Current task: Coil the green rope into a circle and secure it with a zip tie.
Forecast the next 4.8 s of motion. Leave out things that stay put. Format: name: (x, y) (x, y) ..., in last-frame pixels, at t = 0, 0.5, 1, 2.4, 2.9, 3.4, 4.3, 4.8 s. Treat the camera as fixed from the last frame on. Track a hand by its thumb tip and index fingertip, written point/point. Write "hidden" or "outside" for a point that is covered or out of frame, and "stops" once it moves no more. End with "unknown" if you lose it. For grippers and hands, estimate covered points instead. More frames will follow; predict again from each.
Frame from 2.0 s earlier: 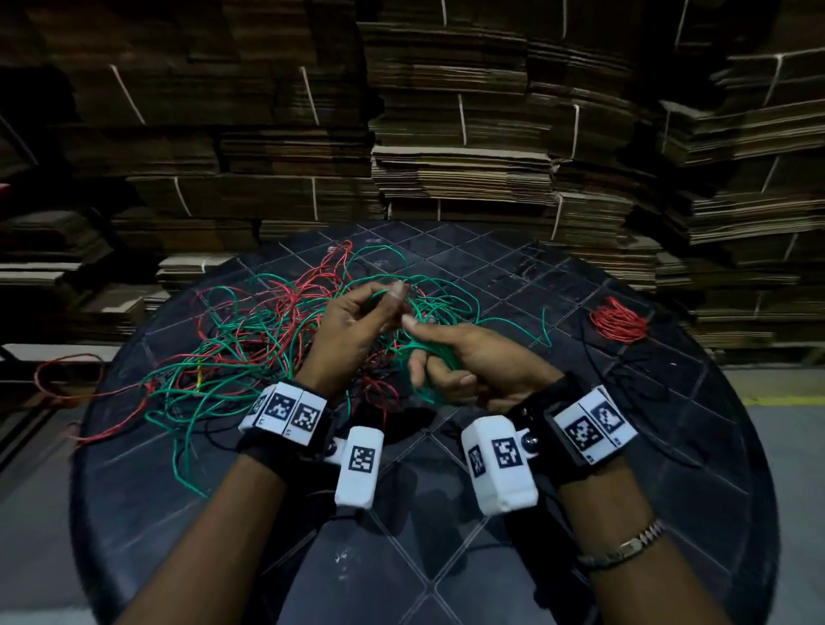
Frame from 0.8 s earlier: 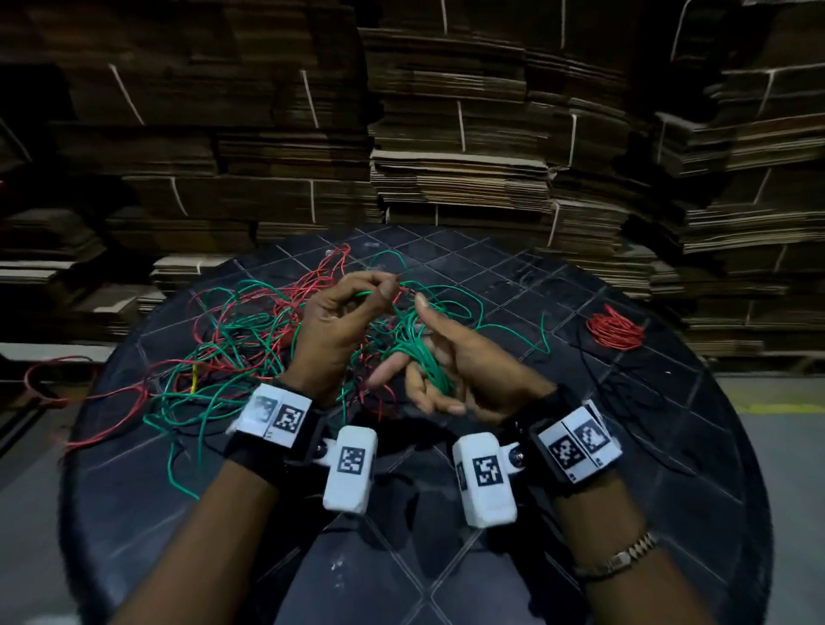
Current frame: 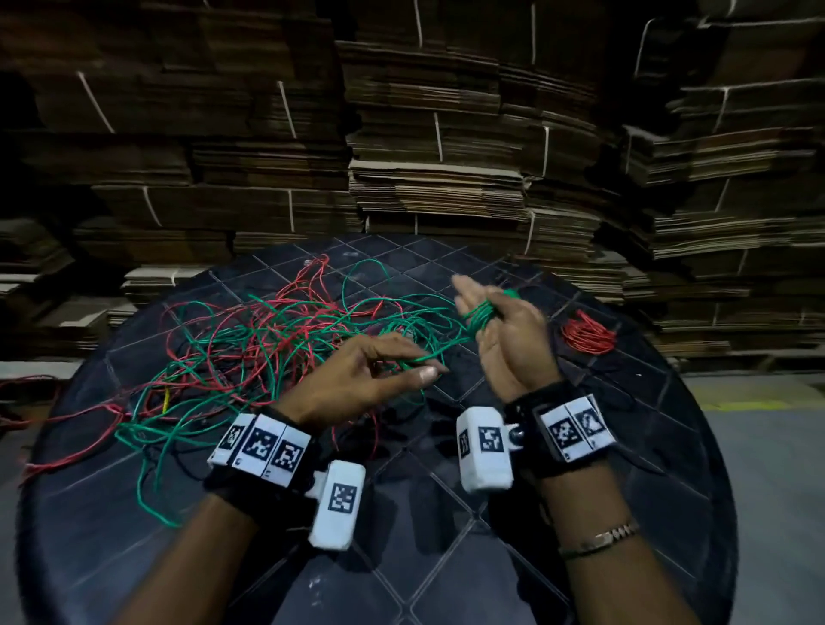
green rope with yellow tip: (483, 313) (447, 301) (418, 373) (403, 372) (507, 293) (476, 303) stops
left hand: (428, 376)/(440, 369) (390, 332)/(391, 332) (408, 349)/(394, 364) (365, 301)/(363, 321) (382, 308)/(378, 354) (408, 339)/(427, 352) (371, 296)/(355, 337) (425, 364)/(425, 365)
right hand: (483, 295)/(473, 290) (423, 306)/(416, 287) (406, 305)/(363, 324) (372, 327)/(356, 391) (542, 254)/(509, 259) (445, 285)/(431, 303) (524, 251)/(483, 297) (460, 275)/(451, 273)

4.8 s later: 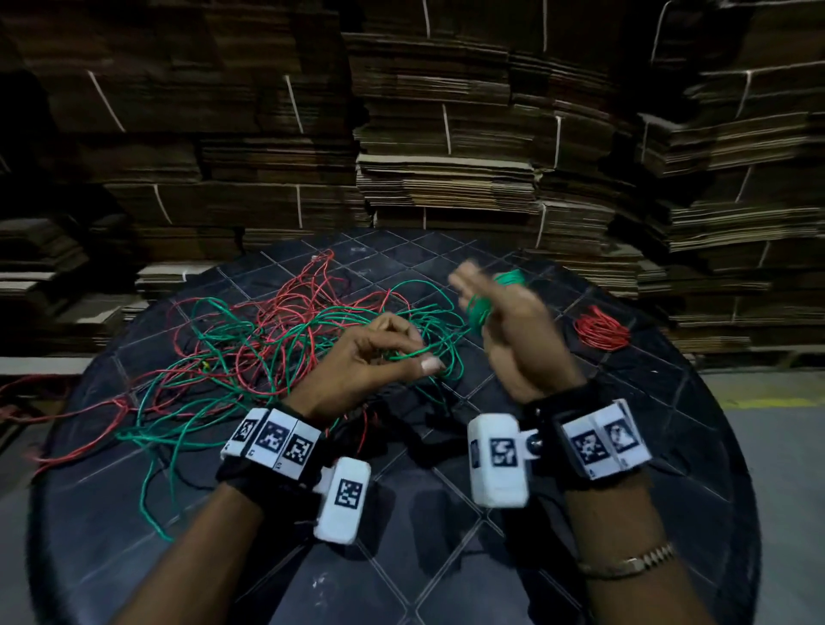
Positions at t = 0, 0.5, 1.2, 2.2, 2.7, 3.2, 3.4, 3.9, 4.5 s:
green rope with yellow tip: (490, 296) (435, 369) (545, 284) (488, 300) (508, 290) (436, 328) (462, 295) (506, 296) (429, 369)
left hand: (431, 361)/(431, 362) (415, 336)/(394, 351) (416, 341)/(409, 362) (396, 299)/(387, 341) (404, 322)/(405, 331) (388, 312)/(379, 324) (382, 308)/(373, 316) (410, 357)/(382, 370) (387, 303)/(380, 319)
right hand: (467, 269)/(458, 267) (417, 306)/(402, 406) (576, 252)/(546, 233) (522, 256)/(488, 291) (471, 287)/(468, 278) (395, 340)/(409, 344) (418, 315)/(433, 285) (515, 270)/(492, 260) (399, 317)/(394, 390)

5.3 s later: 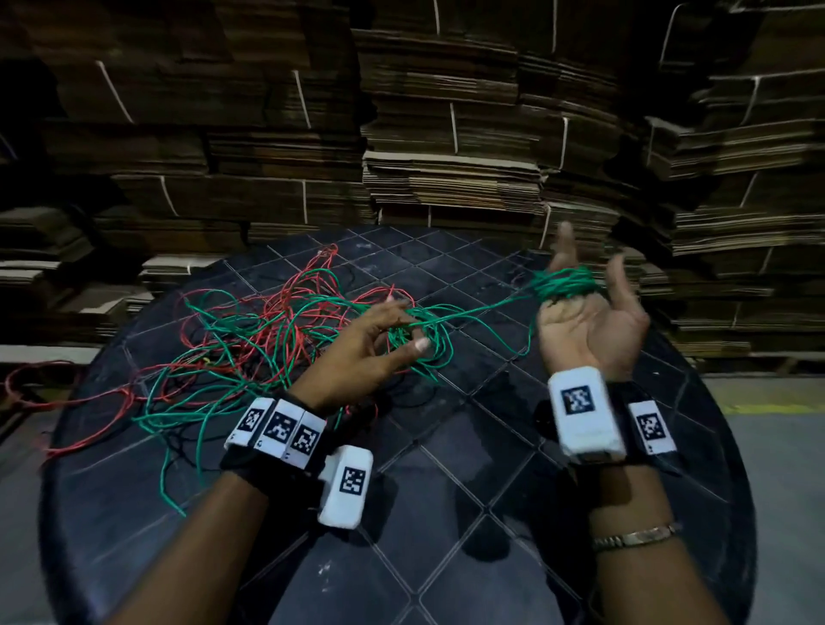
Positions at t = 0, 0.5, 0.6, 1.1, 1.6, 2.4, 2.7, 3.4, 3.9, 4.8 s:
green rope with yellow tip: (565, 282) (464, 308) (469, 311) (415, 390) (528, 283) (422, 364) (563, 281) (453, 330) (534, 277) (443, 347)
left hand: (429, 343)/(429, 336) (381, 313)/(384, 294) (388, 309)/(378, 281) (392, 313)/(387, 290) (402, 323)/(395, 326) (387, 301)/(377, 280) (361, 292)/(357, 305) (406, 324)/(413, 282) (428, 342)/(437, 343) (418, 326)/(416, 313)
right hand: (608, 259)/(564, 243) (397, 336)/(425, 313) (396, 349)/(441, 343) (390, 331)/(412, 428) (564, 250)/(516, 243) (412, 306)/(414, 388) (614, 244)/(595, 252) (465, 281)/(440, 329) (568, 253)/(532, 233) (433, 288)/(394, 344)

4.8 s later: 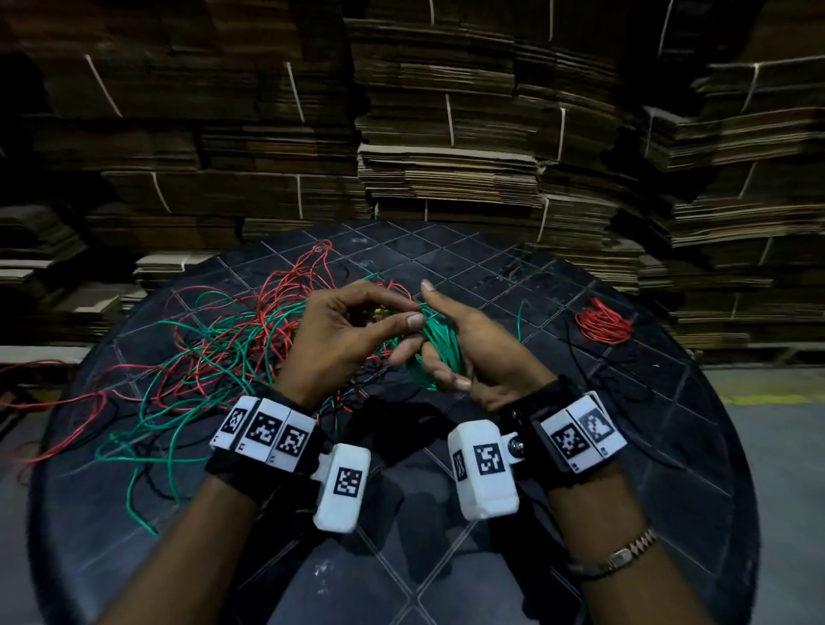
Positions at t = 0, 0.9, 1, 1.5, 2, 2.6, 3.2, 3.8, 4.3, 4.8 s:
green rope with yellow tip: (440, 341) (442, 342) (440, 345) (435, 339) (421, 327) (420, 325) (432, 347) (428, 342) (414, 326) (342, 289)
black zip tie: hidden hidden hidden hidden hidden hidden hidden hidden (520, 284) (469, 307)
left hand: (414, 321)/(412, 307) (419, 318)/(438, 303) (423, 320)/(439, 305) (411, 313)/(419, 301) (396, 301)/(410, 299) (399, 304)/(414, 287) (425, 313)/(441, 302) (414, 312)/(430, 298) (395, 293)/(407, 276) (319, 261)/(325, 244)
right hand: (428, 282)/(390, 339) (445, 265)/(410, 334) (444, 269)/(410, 325) (439, 273)/(428, 292) (435, 302)/(418, 291) (436, 302)/(412, 281) (496, 317)/(491, 340) (565, 363)/(590, 363) (519, 278)/(521, 282) (415, 329)/(413, 337)

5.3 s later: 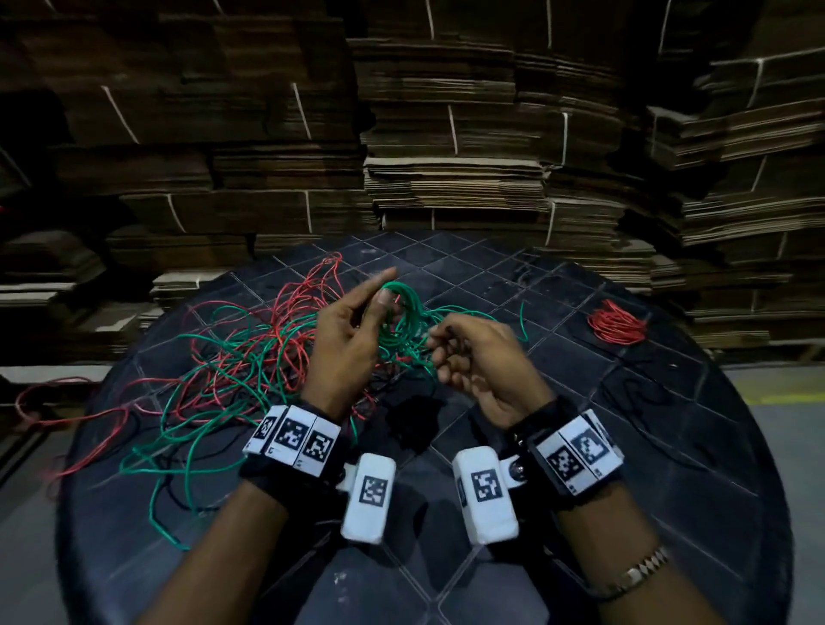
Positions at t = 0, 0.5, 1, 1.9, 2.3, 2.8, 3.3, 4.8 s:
green rope with yellow tip: (400, 316) (418, 320) (416, 332) (408, 340) (425, 350) (431, 361) (428, 361) (433, 373)
black zip tie: (425, 338) (425, 304) (424, 324) (404, 288) (429, 292) (454, 313) (437, 325) (448, 332)
left hand: (384, 296)/(393, 274) (408, 311)/(407, 273) (407, 321)/(419, 308) (401, 320)/(400, 296) (414, 329)/(414, 304) (428, 342)/(429, 320) (425, 341)/(427, 312) (434, 354)/(441, 319)
right hand: (434, 328)/(429, 340) (426, 326)/(421, 331) (431, 330)/(425, 329) (447, 318)/(417, 317) (468, 311)/(464, 310) (477, 308)/(470, 315) (469, 313)/(473, 326) (452, 331)/(451, 347)

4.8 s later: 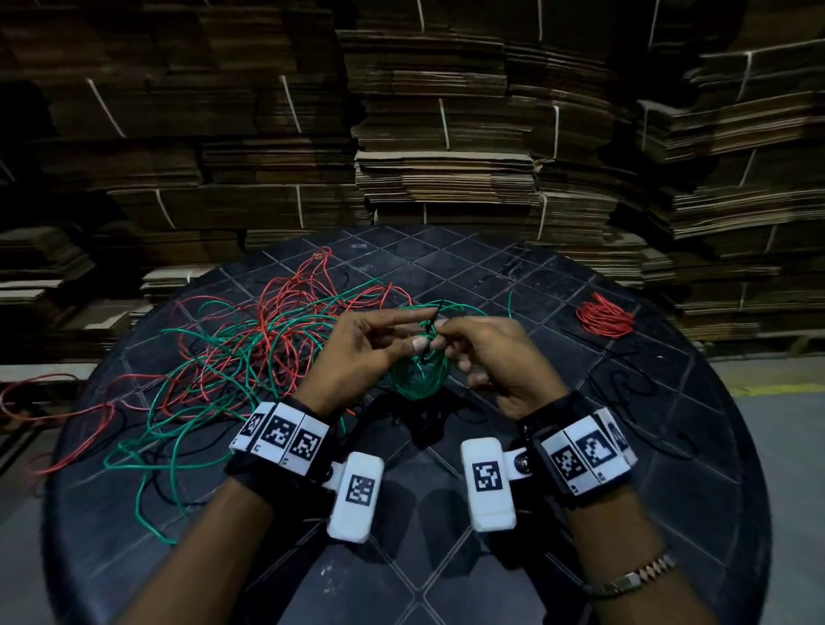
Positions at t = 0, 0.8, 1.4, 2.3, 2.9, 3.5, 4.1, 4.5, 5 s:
green rope with yellow tip: (420, 366) (430, 387) (421, 369) (425, 382) (408, 352) (512, 287) (541, 289) stops
black zip tie: (434, 325) (452, 326) (431, 316) (455, 285) (414, 290) hidden hidden hidden hidden
plain green rope: (442, 314) (442, 314) (442, 314) (442, 314) (442, 314) (442, 314) (442, 314) (409, 324) (348, 301)
left hand: (421, 347)/(428, 312) (434, 359)/(446, 326) (416, 338)/(425, 322) (416, 349)/(428, 338) (394, 320)/(403, 309) (418, 324)/(409, 292) (416, 326)/(416, 307) (408, 321)/(411, 306) (378, 271)/(389, 261)
right hand: (439, 324)/(438, 339) (462, 299)/(462, 296) (468, 298)/(463, 286) (445, 314)/(448, 313) (438, 316)/(432, 320) (526, 298)/(531, 301) (551, 288)/(573, 291) (465, 328)/(484, 339) (421, 265)/(410, 288)

